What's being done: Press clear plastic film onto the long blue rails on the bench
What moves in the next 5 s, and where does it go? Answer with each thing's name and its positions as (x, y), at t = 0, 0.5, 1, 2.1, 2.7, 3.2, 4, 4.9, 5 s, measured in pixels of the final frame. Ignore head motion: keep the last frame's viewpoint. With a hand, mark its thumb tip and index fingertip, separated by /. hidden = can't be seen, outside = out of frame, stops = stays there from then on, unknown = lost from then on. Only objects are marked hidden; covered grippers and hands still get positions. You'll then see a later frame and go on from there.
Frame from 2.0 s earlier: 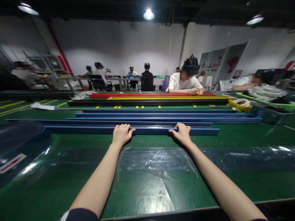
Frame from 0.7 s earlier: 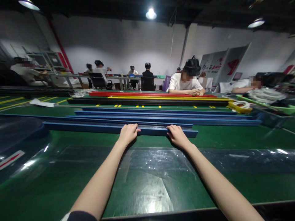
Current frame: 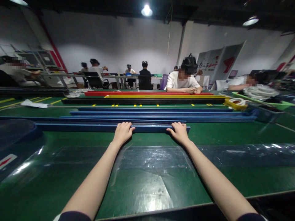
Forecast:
left hand: (134, 127)/(131, 129) (134, 128)/(132, 129) (134, 128)/(132, 128) (134, 128)/(132, 128) (134, 128)/(132, 128) (134, 128)/(132, 128) (140, 127)/(141, 126) (152, 133)/(151, 130) (153, 134)/(150, 132)
right hand: (167, 129)/(171, 129) (167, 129)/(171, 129) (167, 130)/(171, 129) (167, 129)/(171, 129) (167, 130)/(171, 129) (167, 129)/(171, 129) (178, 129)/(180, 129) (173, 128)/(174, 125) (172, 127)/(172, 125)

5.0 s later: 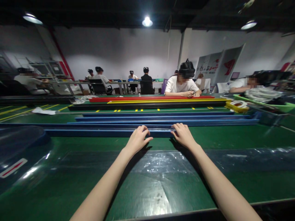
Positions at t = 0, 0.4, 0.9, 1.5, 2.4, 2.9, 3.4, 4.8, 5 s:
clear plastic film strip: (159, 162) (159, 162) (159, 162) (159, 161) (158, 148) (155, 134) (151, 133) (148, 131) (148, 131)
left hand: (152, 139)/(150, 137) (150, 161)/(148, 152) (153, 165)/(151, 155) (154, 159)/(152, 154) (152, 141)/(152, 139) (145, 133)/(148, 133) (140, 131)/(144, 123) (141, 133)/(137, 126) (137, 133)/(132, 126)
right hand: (171, 132)/(172, 129) (170, 157)/(171, 152) (171, 162)/(168, 152) (170, 160)/(168, 156) (167, 139)/(166, 139) (166, 133)/(165, 129) (160, 140)/(159, 130) unknown

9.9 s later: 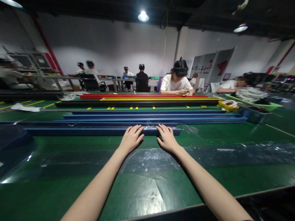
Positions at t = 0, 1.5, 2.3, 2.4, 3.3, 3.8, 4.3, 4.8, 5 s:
long blue rail: (105, 132) (105, 132) (103, 133) (103, 133) (100, 133) stops
clear plastic film strip: (137, 129) (134, 128) (128, 129) (128, 129) (119, 130) (117, 130) stops
left hand: (143, 135)/(144, 128) (141, 132)/(142, 128) (141, 132)/(141, 128) (142, 133)/(142, 128) (138, 129)/(136, 131) (145, 133)/(145, 129) (147, 135)/(148, 131) (145, 134)/(144, 129) (147, 136)/(147, 130)
right hand: (158, 138)/(157, 127) (179, 128)/(179, 127) (172, 131)/(169, 128) (171, 131)/(169, 128) (161, 134)/(161, 127) (154, 141)/(154, 130) (156, 138)/(155, 129) (158, 136)/(158, 130) (156, 138)/(156, 129)

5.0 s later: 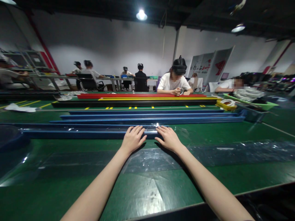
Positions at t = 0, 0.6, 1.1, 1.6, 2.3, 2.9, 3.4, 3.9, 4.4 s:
clear plastic film strip: (115, 131) (115, 131) (114, 130) (113, 131) (109, 130) (105, 130) stops
left hand: (146, 136)/(146, 130) (146, 136)/(148, 131) (144, 132)/(141, 129) (149, 136)/(148, 131) (146, 133)/(144, 131) (155, 136)/(151, 133) (155, 134)/(149, 133) (158, 134)/(158, 133) (157, 133)/(155, 133)
right hand: (156, 138)/(155, 129) (156, 138)/(154, 129) (157, 138)/(158, 132) (156, 139)/(154, 130) (153, 142)/(152, 131) (169, 134)/(167, 132) (174, 134)/(168, 133) stops

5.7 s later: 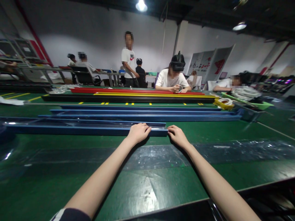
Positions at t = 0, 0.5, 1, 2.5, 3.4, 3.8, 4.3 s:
left hand: (151, 128)/(149, 131) (152, 130)/(147, 132) (152, 130)/(147, 132) (152, 130)/(143, 129) (148, 131)/(142, 129) (144, 131)/(141, 128) (144, 131)/(139, 129)

